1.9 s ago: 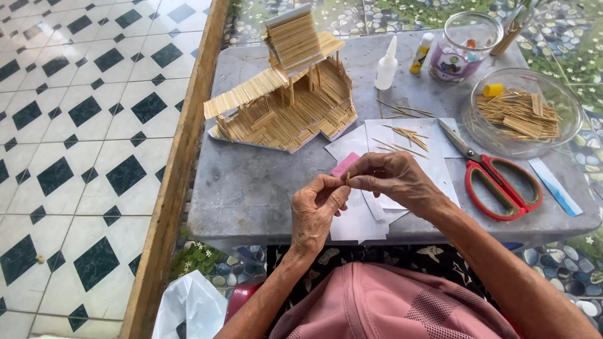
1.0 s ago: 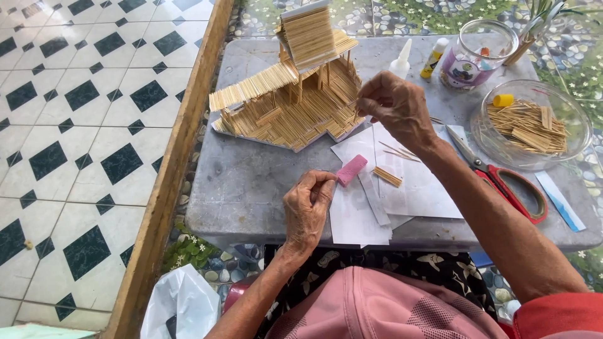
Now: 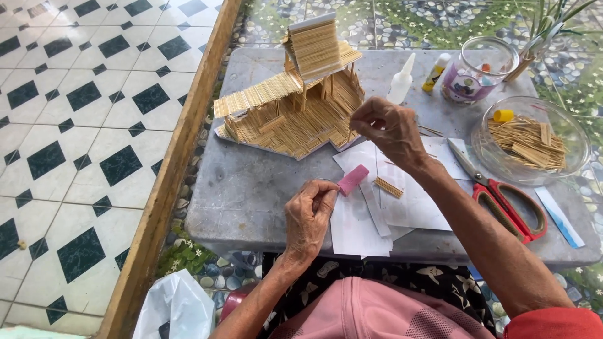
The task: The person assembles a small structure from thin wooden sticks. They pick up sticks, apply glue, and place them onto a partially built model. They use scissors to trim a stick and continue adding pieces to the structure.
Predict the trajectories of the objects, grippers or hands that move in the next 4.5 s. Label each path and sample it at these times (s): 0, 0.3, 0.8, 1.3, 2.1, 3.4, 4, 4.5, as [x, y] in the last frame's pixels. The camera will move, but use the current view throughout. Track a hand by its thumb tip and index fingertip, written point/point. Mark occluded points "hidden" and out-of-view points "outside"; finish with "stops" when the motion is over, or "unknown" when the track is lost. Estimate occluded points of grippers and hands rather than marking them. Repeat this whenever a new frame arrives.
short thin wooden stick: [350, 135] [343, 137] [346, 135] [342, 138] [342, 138] [348, 137] [350, 134] [339, 143]
left hand: [332, 189]/[336, 192] [332, 189]/[336, 192] [332, 190]/[335, 193] [331, 190]/[335, 193] [319, 146]/[327, 139] [329, 153]/[335, 150] [334, 151]/[334, 143] [322, 149]/[329, 144]
right hand: [353, 123]/[353, 117] [345, 127]/[348, 119] [349, 124]/[349, 118] [346, 127]/[346, 121] [341, 131]/[346, 123] [348, 130]/[352, 121] [355, 129]/[353, 120] [341, 145]/[342, 139]

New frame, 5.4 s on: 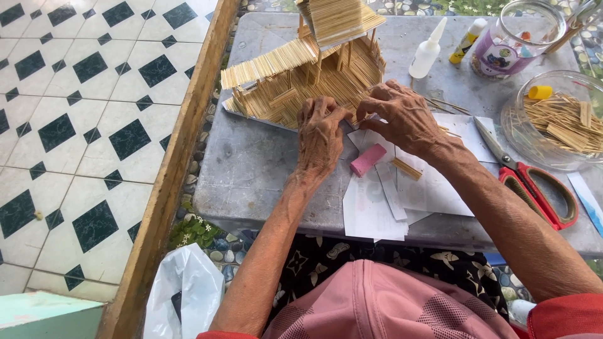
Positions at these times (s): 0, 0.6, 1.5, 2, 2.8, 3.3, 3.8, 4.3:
short thin wooden stick: [355, 121] [356, 120] [381, 126] [388, 127] [374, 91] [363, 101] [361, 113] [359, 114]
left hand: [335, 126]/[345, 121] [336, 125]/[347, 122] [332, 122]/[344, 118] [333, 123]/[344, 120] [335, 124]/[348, 120] [327, 121]/[339, 111] [336, 127]/[349, 122] [338, 128]/[348, 125]
right hand: [357, 126]/[362, 116] [359, 125]/[361, 118] [387, 128]/[396, 129] [391, 129]/[388, 123] [380, 98]/[376, 86] [365, 91]/[368, 81] [360, 105]/[367, 94] [358, 106]/[367, 98]

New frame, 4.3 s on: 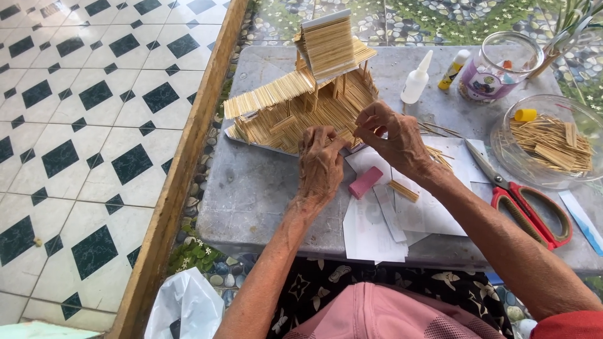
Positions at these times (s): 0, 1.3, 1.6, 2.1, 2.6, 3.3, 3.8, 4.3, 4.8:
left hand: [335, 152]/[344, 149] [340, 149]/[344, 148] [339, 149]/[344, 147] [339, 149]/[344, 147] [339, 149]/[345, 146] [359, 131]/[357, 130] [357, 130]/[355, 133] [361, 130]/[357, 134] [361, 135]/[358, 136]
right hand: [353, 132]/[361, 124] [356, 138]/[361, 129] [354, 138]/[360, 129] [351, 142]/[354, 135] [350, 143]/[354, 137] [356, 140]/[358, 137] [354, 142]/[357, 141] [356, 142]/[359, 140] [499, 163]/[498, 159]

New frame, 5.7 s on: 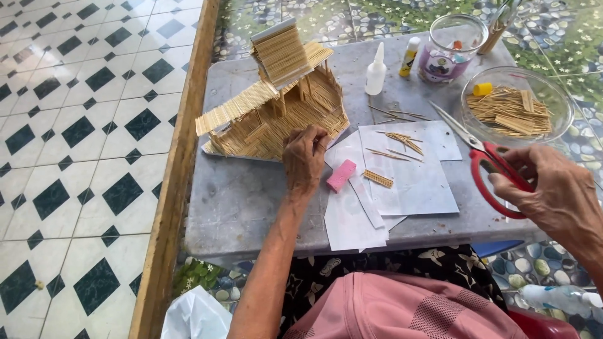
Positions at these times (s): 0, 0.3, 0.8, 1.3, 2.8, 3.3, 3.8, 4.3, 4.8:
red-handled scissors: [488, 158] [403, 155] [390, 152] [384, 153] [381, 151] [380, 151] [379, 150] [380, 148] [379, 154]
right hand: [496, 180]/[504, 160] [418, 179]/[421, 152] [401, 174]/[407, 150] [397, 174]/[403, 152] [389, 172]/[397, 151] [391, 173]/[397, 149] [391, 170]/[395, 149] [392, 172]/[398, 147] [388, 176]/[392, 152]

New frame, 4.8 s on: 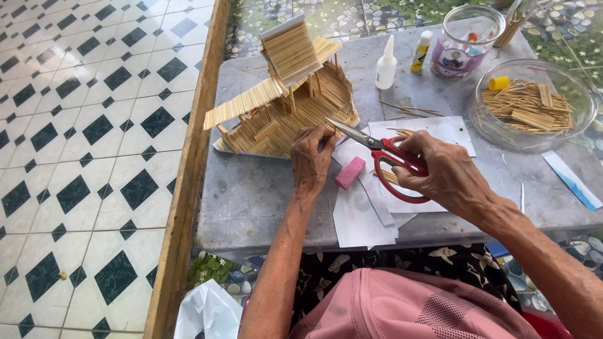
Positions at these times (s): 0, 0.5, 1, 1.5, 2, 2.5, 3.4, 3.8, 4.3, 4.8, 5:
red-handled scissors: [388, 151] [389, 136] [388, 140] [388, 149] [388, 135] [384, 138] [397, 146] [422, 155] [424, 163] stops
left hand: [339, 136]/[331, 139] [337, 137]/[331, 138] [338, 137]/[331, 138] [338, 138]/[332, 139] [336, 137]/[332, 138] [336, 137]/[330, 139] [337, 138]/[333, 136] [303, 123]/[302, 124] [240, 99]/[237, 82] [252, 110]/[247, 85] [248, 112]/[248, 87]
right hand: [397, 173]/[402, 148] [400, 163]/[410, 136] [399, 165]/[407, 139] [399, 171]/[404, 146] [397, 160]/[406, 131] [405, 155]/[403, 138] [407, 170]/[414, 146] [435, 178]/[436, 155] stops

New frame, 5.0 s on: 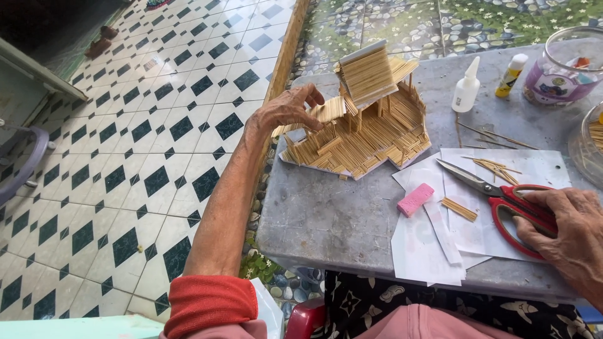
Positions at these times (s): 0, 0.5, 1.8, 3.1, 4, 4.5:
left hand: [319, 129]/[321, 104] [317, 123]/[315, 102] [334, 128]/[318, 107] [403, 158]/[399, 158] [392, 150]/[392, 154] [391, 150]/[391, 152]
right hand: [521, 222]/[526, 195] [519, 221]/[526, 195] [517, 220]/[525, 196] [524, 222]/[528, 193] [470, 165]/[469, 160] [414, 162]/[411, 155]

